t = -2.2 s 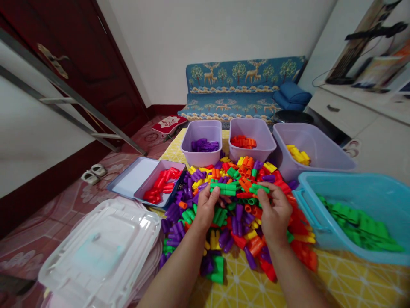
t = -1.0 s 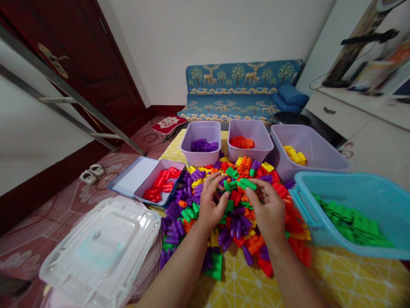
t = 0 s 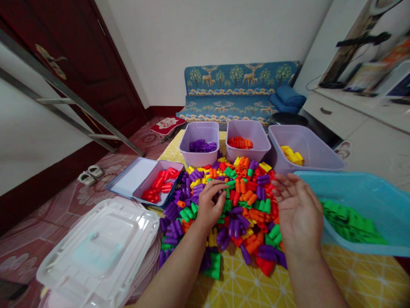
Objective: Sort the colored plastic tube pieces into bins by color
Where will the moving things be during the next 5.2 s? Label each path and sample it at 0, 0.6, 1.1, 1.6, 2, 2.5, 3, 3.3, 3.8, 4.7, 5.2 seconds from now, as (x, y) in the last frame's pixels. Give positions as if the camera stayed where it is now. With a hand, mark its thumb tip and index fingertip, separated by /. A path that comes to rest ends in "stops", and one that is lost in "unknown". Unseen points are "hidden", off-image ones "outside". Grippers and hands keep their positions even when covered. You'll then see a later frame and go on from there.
green tube piece: hidden (223, 189) (231, 196) hidden hidden hidden hidden hidden hidden hidden hidden
green tube piece: hidden hidden hidden hidden hidden (220, 193) (226, 190) (227, 190) (235, 194) hidden hidden
left hand: (225, 192)/(230, 189) (217, 187)/(222, 185) (220, 188)/(226, 189) (220, 189)/(226, 189) (229, 200)/(231, 181) (225, 193)/(228, 191) (225, 198)/(231, 184) (226, 194)/(230, 186) (231, 195)/(232, 193) (225, 193)/(223, 179) (227, 193)/(230, 187)
right hand: (301, 181)/(289, 178) (230, 211)/(218, 196) (237, 194)/(233, 193) (317, 184)/(301, 177) (241, 195)/(244, 179) (236, 199)/(232, 184) (234, 200)/(230, 186) (233, 199)/(230, 186) (236, 197)/(236, 191) (298, 182)/(288, 177) (233, 199)/(238, 186)

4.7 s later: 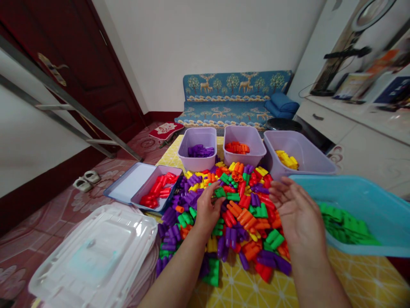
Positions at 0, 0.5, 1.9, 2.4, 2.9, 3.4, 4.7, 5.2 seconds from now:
red tube piece: hidden hidden (239, 191) (227, 197) (228, 199) (224, 194) hidden hidden
left hand: (223, 198)/(221, 183) (225, 198)/(228, 191) (220, 195)/(211, 176) (227, 201)/(230, 191) (224, 199)/(229, 192) (222, 197)/(226, 189) (219, 202)/(224, 191) (223, 197)/(227, 193)
right hand: (292, 186)/(283, 181) (231, 204)/(236, 191) (243, 194)/(244, 187) (238, 198)/(237, 199) (236, 199)/(234, 197) (248, 194)/(244, 194) (231, 206)/(229, 193) (234, 202)/(232, 196)

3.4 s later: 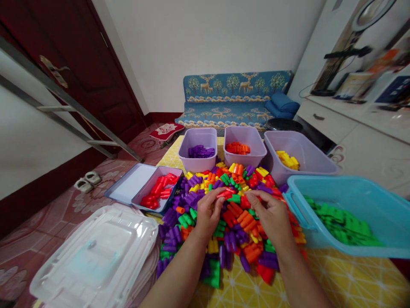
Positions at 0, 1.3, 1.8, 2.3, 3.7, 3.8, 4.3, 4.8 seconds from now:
red tube piece: hidden hidden (234, 198) (244, 193) (229, 197) (227, 196) (165, 179) hidden
left hand: (223, 198)/(226, 190) (219, 203)/(225, 192) (224, 198)/(228, 194) (225, 198)/(227, 193) (230, 205)/(230, 191) (228, 202)/(228, 191) (162, 178)/(154, 176) (214, 203)/(219, 186)
right hand: (249, 194)/(244, 195) (232, 207)/(230, 193) (234, 202)/(232, 197) (244, 197)/(245, 189) (234, 205)/(232, 196) (235, 205)/(232, 195) (238, 201)/(235, 197) (237, 202)/(233, 198)

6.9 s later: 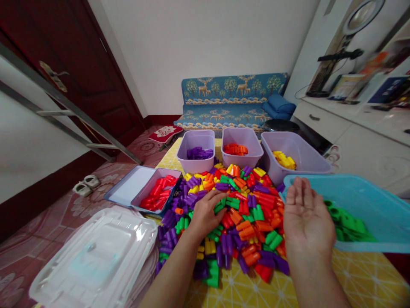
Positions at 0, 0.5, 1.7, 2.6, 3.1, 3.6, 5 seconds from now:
bunch of green tube pieces: (229, 203) (223, 203) (233, 204) (238, 201) (299, 191) hidden hidden
green tube piece: hidden hidden hidden (210, 203) (213, 195) (217, 198) (336, 197)
left hand: (225, 209)/(230, 196) (225, 205)/(224, 200) (224, 202)/(224, 204) (221, 205)/(224, 197) (213, 204)/(219, 188) (222, 204)/(219, 192) (219, 202)/(218, 182)
right hand: (317, 193)/(316, 192) (233, 209)/(227, 196) (224, 205)/(226, 197) (234, 199)/(237, 198) (305, 189)/(305, 185) (354, 208)/(332, 187) (319, 189)/(314, 186)

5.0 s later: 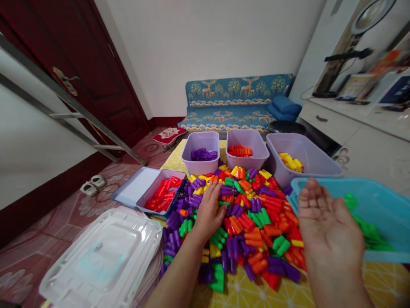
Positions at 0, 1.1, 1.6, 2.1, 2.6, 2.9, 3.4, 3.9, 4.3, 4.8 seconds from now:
purple tube piece: hidden (233, 211) (234, 204) (224, 193) (203, 154) hidden hidden hidden hidden hidden
green tube piece: hidden hidden hidden hidden (246, 209) (247, 207) (258, 192) hidden hidden hidden
left hand: (225, 205)/(223, 184) (224, 204)/(229, 204) (237, 216)/(232, 192) (221, 195)/(226, 188) (216, 180)/(218, 162) (233, 210)/(232, 196) (231, 208)/(235, 195) (232, 205)/(233, 194) (233, 209)/(227, 189) (241, 217)/(235, 190)
right hand: (330, 193)/(325, 190) (253, 203)/(255, 200) (242, 206)/(244, 203) (244, 204)/(241, 199) (249, 202)/(245, 200) (253, 212)/(249, 201) (260, 197)/(266, 191) (272, 193)/(274, 180) (257, 202)/(265, 185) (244, 203)/(247, 186)

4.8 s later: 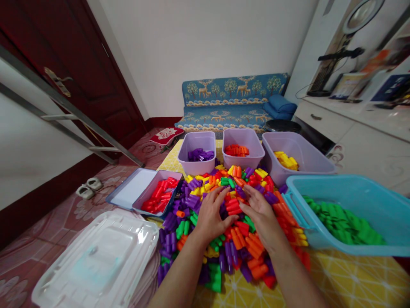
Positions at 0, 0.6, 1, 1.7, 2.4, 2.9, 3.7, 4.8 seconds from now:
red tube piece: (232, 206) (218, 196) (169, 183) hidden hidden hidden hidden hidden
yellow tube piece: hidden hidden hidden hidden (218, 203) (217, 203) (228, 202) (296, 158)
left hand: (237, 216)/(231, 189) (222, 199)/(220, 194) (176, 185)/(175, 184) (218, 208)/(224, 192) (218, 198)/(222, 196) (220, 207)/(226, 197) (229, 205)/(230, 196) (225, 202)/(227, 198)
right hand: (240, 201)/(243, 185) (236, 205)/(234, 193) (236, 206)/(233, 195) (234, 207)/(231, 194) (235, 205)/(231, 198) (232, 211)/(228, 198) (228, 206)/(228, 202) (258, 193)/(257, 184)

